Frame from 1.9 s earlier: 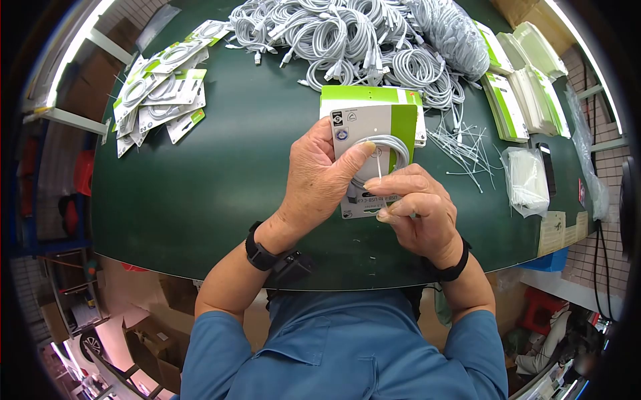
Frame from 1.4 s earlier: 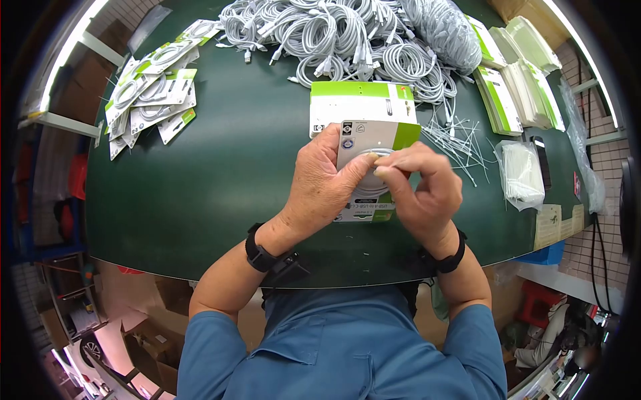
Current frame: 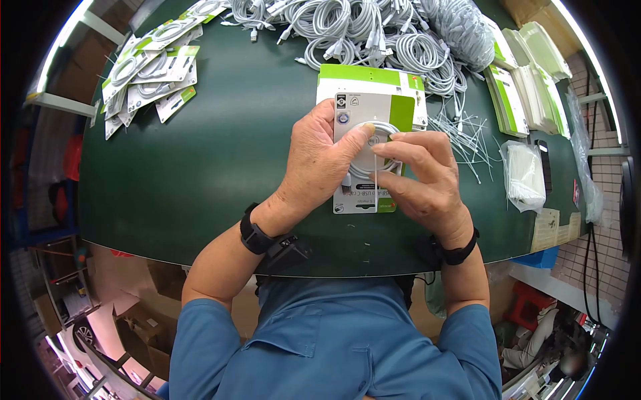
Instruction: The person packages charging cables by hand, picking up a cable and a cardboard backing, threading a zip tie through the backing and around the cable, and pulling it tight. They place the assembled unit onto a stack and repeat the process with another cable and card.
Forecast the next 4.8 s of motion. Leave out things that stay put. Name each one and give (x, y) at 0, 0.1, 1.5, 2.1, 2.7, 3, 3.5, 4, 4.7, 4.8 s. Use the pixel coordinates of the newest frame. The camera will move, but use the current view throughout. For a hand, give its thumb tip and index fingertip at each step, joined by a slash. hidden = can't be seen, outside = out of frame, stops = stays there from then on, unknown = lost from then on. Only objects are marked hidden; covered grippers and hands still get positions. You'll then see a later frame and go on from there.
green and white backing card: (373, 153) (376, 159) (386, 160) (392, 164) (391, 167) (402, 169) (425, 184) (424, 192) (383, 169) (378, 154)
coiled white charging cable: (373, 151) (375, 156) (386, 161) (391, 166) (393, 169) (409, 169) (438, 188) (436, 196) (391, 165) (387, 151)
white zip tie: (376, 168) (377, 144) (394, 148) (398, 147) (401, 153) (399, 155) (410, 178) (408, 178) hidden hidden
left hand: (369, 129)/(368, 106) (372, 133)/(371, 111) (382, 145)/(380, 117) (390, 153)/(386, 125) (392, 156)/(388, 125) (393, 154)/(391, 124) (404, 174)/(402, 147) (406, 180)/(404, 156) (385, 129)/(373, 107) (380, 116)/(366, 92)
right hand: (389, 178)/(383, 176) (388, 168)/(381, 161) (403, 167)/(400, 156) (404, 152)/(407, 144) (406, 154)/(408, 145) (446, 127)/(452, 110) (422, 155)/(412, 153) (409, 136)/(414, 139) (434, 127)/(418, 116) (400, 146)/(387, 127)

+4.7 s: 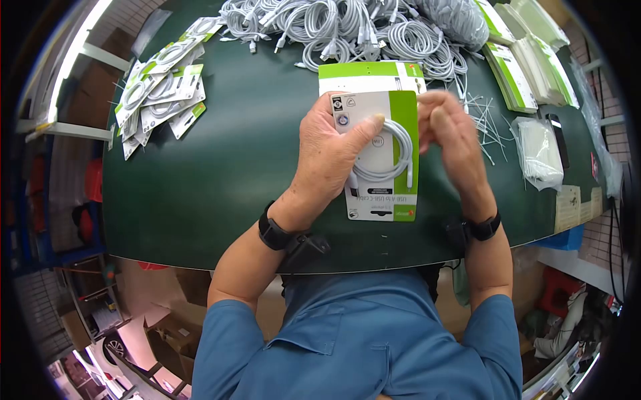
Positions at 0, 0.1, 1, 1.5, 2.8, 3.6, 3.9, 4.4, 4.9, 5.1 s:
green and white backing card: (379, 156) (371, 143) (386, 130) (397, 130) (293, 114) (188, 149) stops
coiled white charging cable: (382, 150) (376, 137) (406, 122) (410, 122) (250, 112) (122, 98) (122, 98) hidden hidden hidden
coiled white charging cable: hidden hidden hidden hidden hidden (308, 15) (321, 12) (282, 18) (399, 103) (399, 102)
left hand: (381, 119)/(368, 99) (374, 106)/(358, 85) (400, 156)/(400, 145) (412, 155)/(415, 145) (267, 119)/(276, 114) (322, 31)/(310, 21) (338, 27)/(322, 26) (288, 9)/(295, 20) (384, 130)/(399, 112) (388, 138)/(409, 119)
right hand: (431, 110)/(414, 101) (398, 133)/(386, 117) (410, 117)/(396, 110) (426, 108)/(403, 107) (395, 123)/(383, 105) (376, 153)/(371, 150) (381, 154)/(375, 152) (376, 154)/(371, 153) (421, 108)/(397, 103) (433, 100)/(406, 92)

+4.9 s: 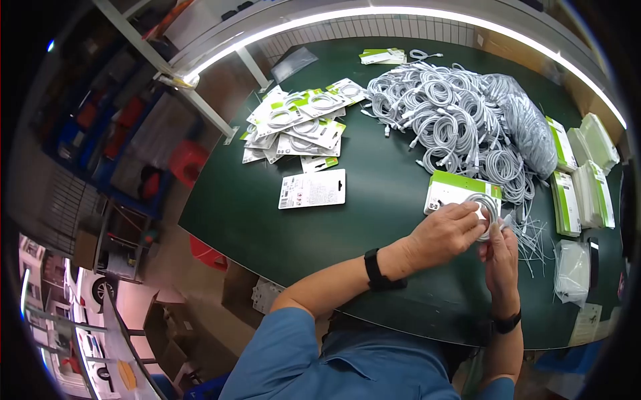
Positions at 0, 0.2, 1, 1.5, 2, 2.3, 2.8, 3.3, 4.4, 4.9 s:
coiled white charging cable: (482, 216) (482, 215) (470, 225) (458, 232) (448, 252) (454, 253) (479, 225) (480, 228) (483, 241) (486, 241)
left hand: (468, 232)/(481, 222) (468, 238)/(485, 228) (448, 195)/(472, 195) (447, 203)/(460, 208) (444, 248)/(450, 242) (452, 248)/(459, 240) (478, 275)/(498, 224) (479, 256)/(494, 250) (471, 270)/(487, 268) (472, 270)/(484, 269)
right hand: (494, 222)/(480, 215) (502, 218)/(487, 209) (499, 225)/(480, 209) (483, 227)/(464, 222) (450, 258)/(451, 266) (459, 257)/(456, 265) (489, 233)/(476, 247) (500, 229)/(491, 212) (481, 277)/(486, 257) (486, 273)/(491, 262)

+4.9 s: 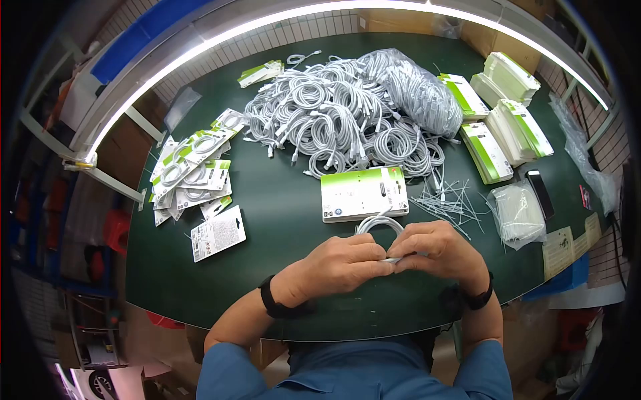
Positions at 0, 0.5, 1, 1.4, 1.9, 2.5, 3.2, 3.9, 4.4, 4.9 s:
coiled white charging cable: (381, 239) (381, 227) (382, 233) (375, 227) (373, 225) (379, 227) (403, 200) (422, 193) (372, 219) (359, 239)
green and white backing card: (364, 193) (364, 193) (364, 193) (364, 193) (364, 193) (364, 193) (370, 191) (354, 207) (351, 235) (345, 260)
left hand: (379, 270)/(388, 267) (379, 257)/(382, 253) (374, 265)/(380, 260) (366, 257)/(368, 252) (368, 253)/(374, 248) (369, 253)/(375, 250) (363, 216)/(358, 174) (342, 212)/(353, 203) (359, 247)/(364, 239) (332, 253)/(357, 258)
right hand: (395, 269)/(395, 257) (391, 253)/(390, 242) (394, 259)/(394, 253) (390, 254)/(385, 247) (384, 253)/(386, 238) (389, 251)/(390, 242) (406, 226)/(410, 216) (423, 219)/(431, 209) (377, 238)/(380, 229) (366, 263)/(364, 256)

